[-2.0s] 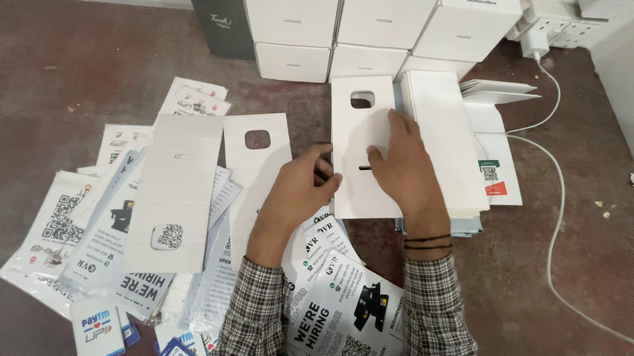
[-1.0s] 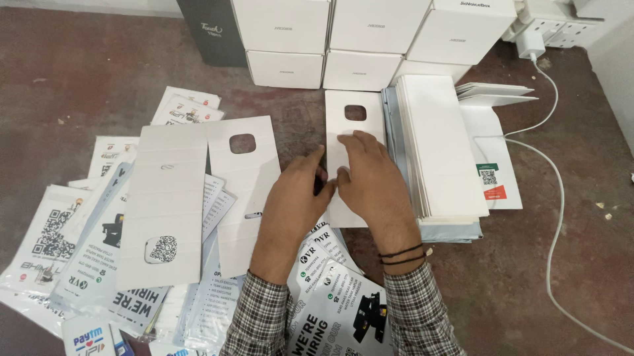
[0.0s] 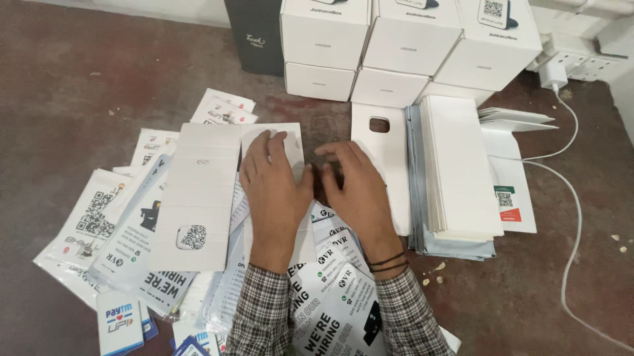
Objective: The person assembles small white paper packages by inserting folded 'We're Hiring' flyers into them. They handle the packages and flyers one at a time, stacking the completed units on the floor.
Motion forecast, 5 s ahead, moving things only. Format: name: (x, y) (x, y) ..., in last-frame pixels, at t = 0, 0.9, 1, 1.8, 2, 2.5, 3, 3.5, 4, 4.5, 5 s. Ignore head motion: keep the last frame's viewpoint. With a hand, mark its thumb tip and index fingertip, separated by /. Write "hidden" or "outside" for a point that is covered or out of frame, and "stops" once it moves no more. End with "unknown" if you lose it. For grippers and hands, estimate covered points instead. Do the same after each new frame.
white die-cut cardboard sleeve: (277, 193) (297, 184) (288, 183) (315, 153) (318, 153) (319, 156) (302, 172) (305, 165) (355, 165) (271, 198) (287, 180)
white die-cut cardboard sleeve: (198, 196) (198, 196) (198, 196) (199, 195) (203, 191) (232, 163) (249, 157) (251, 141) (238, 193) (255, 185) (278, 174)
left hand: (309, 169)/(281, 134) (313, 159)/(273, 117) (287, 157)/(268, 113) (224, 166)/(179, 148) (236, 178)/(176, 145) (264, 155)/(194, 113) (269, 144)/(249, 124) (250, 137)/(232, 117) (214, 146)/(242, 134) (244, 142)/(281, 131) (247, 140)/(289, 116)
right hand: (326, 167)/(322, 151) (326, 158)/(326, 141) (318, 164)/(317, 142) (347, 159)/(340, 143) (348, 159)/(341, 143) (347, 159)/(339, 144) (333, 165)/(325, 153) (341, 161)/(332, 152) (364, 155)/(353, 142) (291, 184)/(288, 174) (312, 168)/(309, 154)

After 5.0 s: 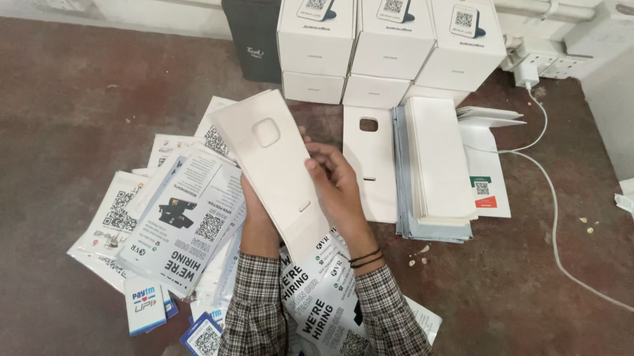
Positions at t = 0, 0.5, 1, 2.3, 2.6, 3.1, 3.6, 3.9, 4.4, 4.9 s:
white die-cut cardboard sleeve: (285, 173) (327, 144) (333, 132) (364, 160) stops
white die-cut cardboard sleeve: (277, 170) (325, 137) (332, 126) (361, 156) (363, 156) (364, 161) hidden hidden hidden hidden
bunch of We're Hiring flyers: (342, 316) (342, 316) (342, 316) (342, 316) (342, 316) (342, 316) (342, 316) (348, 316) (352, 325) (350, 317)
left hand: (249, 138)/(285, 116) (307, 157)/(308, 135) (312, 160)/(302, 130) (344, 180)/(342, 152) (348, 216)/(350, 157) (349, 222)/(352, 169) (332, 244)/(327, 217) (338, 267)/(335, 236) (341, 288)/(332, 258) (336, 274)/(332, 257)
right hand: (306, 161)/(304, 150) (353, 151)/(358, 131) (353, 147)/(366, 128) (365, 165)/(363, 140) (364, 157)/(362, 135) (364, 158)/(353, 150) (360, 162)/(352, 154) (358, 163)/(352, 154) (352, 163)/(350, 155) (350, 168)/(349, 158)

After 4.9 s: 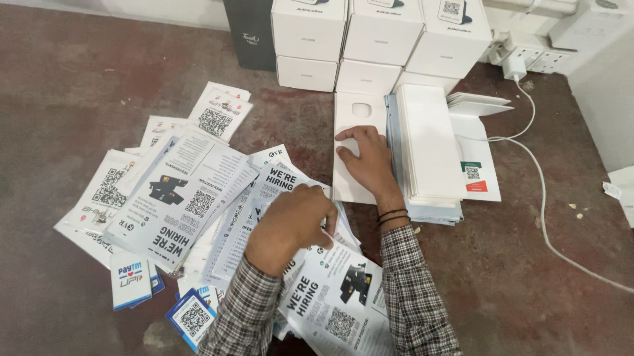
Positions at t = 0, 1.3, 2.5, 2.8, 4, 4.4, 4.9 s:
bunch of We're Hiring flyers: (339, 302) (290, 151) (344, 95) (336, 110) (298, 135) stops
left hand: (324, 250)/(321, 234) (199, 127)/(204, 111) (281, 156)/(274, 134) (280, 166)/(276, 153) (267, 142)/(257, 136) (268, 156)/(262, 133) (264, 152)/(260, 135)
right hand: (340, 151)/(339, 142) (319, 145)/(328, 132) (342, 123)/(352, 111) (339, 132)/(369, 107) (304, 156)/(319, 124) (283, 180)/(287, 148) (285, 173)/(289, 145)

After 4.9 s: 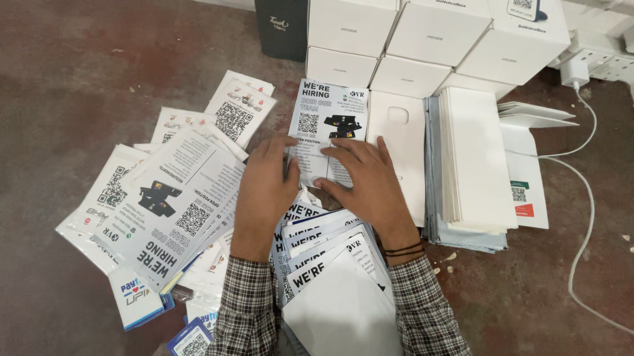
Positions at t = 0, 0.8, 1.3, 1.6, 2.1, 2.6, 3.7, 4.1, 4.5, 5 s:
bunch of We're Hiring flyers with blank backs: (342, 311) (342, 311) (351, 311) (359, 314) (349, 236) (344, 230) (385, 235) (467, 192) (370, 157) (413, 119)
We're Hiring flyer: hidden hidden hidden hidden hidden hidden (290, 203) (344, 249) (293, 163) (261, 128)
left hand: (296, 161)/(293, 141) (229, 161)/(209, 140) (342, 259)/(339, 223) (348, 250)/(356, 227) (338, 176)/(334, 164) (317, 158)/(323, 152) (244, 131)/(249, 118) (334, 180)/(340, 168) (259, 130)/(272, 124) (216, 135)/(238, 115)
right hand: (318, 186)/(324, 153) (298, 194)/(291, 189) (363, 150)/(357, 146) (375, 148)/(371, 146) (359, 163)/(358, 157) (341, 185)/(343, 171) (395, 178)/(378, 174) (497, 148)/(436, 129) (408, 135)/(411, 122) (433, 131)/(441, 110)

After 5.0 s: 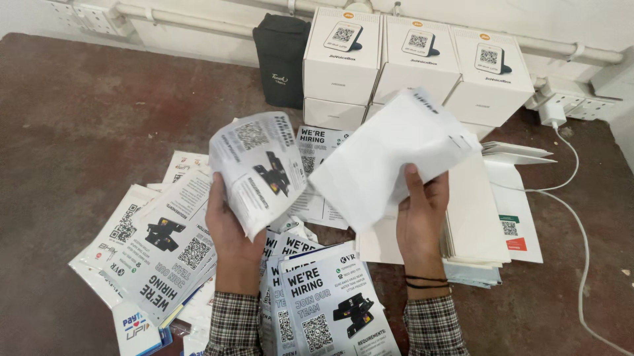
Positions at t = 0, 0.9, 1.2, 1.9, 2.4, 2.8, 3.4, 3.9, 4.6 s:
bunch of We're Hiring flyers with blank backs: (393, 158) (357, 168) (343, 183) (359, 171) (311, 167) (274, 174) (327, 196) (344, 183) (337, 169)
We're Hiring flyer: (258, 170) (290, 175) (296, 171) (370, 163) (346, 191) (354, 177) (332, 195) (348, 184) (339, 172)
left hand: (217, 177)/(237, 159) (255, 183)/(267, 160) (264, 181)/(275, 160) (290, 190)/(301, 182) (267, 177)/(285, 164) (252, 176)/(258, 161) (285, 179)/(301, 166) (305, 189)/(304, 174) (304, 194)/(300, 171)
right hand: (408, 169)/(415, 150) (369, 183)/(359, 174) (371, 178)/(347, 186) (370, 178)/(391, 158) (343, 209)/(342, 191) (361, 184)/(365, 168) (337, 193)/(366, 152) (355, 189)/(372, 166) (349, 190)/(360, 164)

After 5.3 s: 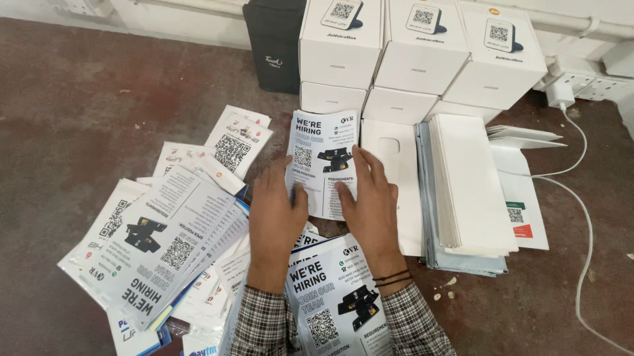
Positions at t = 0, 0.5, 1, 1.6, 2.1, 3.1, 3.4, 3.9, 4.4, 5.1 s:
We're Hiring flyer: (160, 242) (160, 242) (160, 242) (160, 242) (160, 242) (172, 234) (191, 231) (202, 220) (205, 219) (202, 186)
We're Hiring flyer: hidden hidden hidden hidden hidden (284, 263) (284, 269) (278, 272) (273, 250) (306, 174)
left hand: (299, 186)/(287, 157) (296, 187)/(283, 159) (300, 192)/(291, 173) (311, 201)/(309, 190) (265, 190)/(258, 175) (213, 188)/(193, 178) (224, 179)/(217, 163) (235, 190)/(213, 167) (233, 190)/(213, 167) (190, 165)/(177, 169)
right hand: (339, 185)/(357, 146) (315, 220)/(317, 182) (319, 219)/(322, 181) (328, 191)/(327, 178) (336, 182)/(335, 175) (313, 193)/(310, 188) (282, 234)/(280, 221) (277, 236)/(280, 227) (307, 194)/(309, 188) (349, 169)/(351, 162)

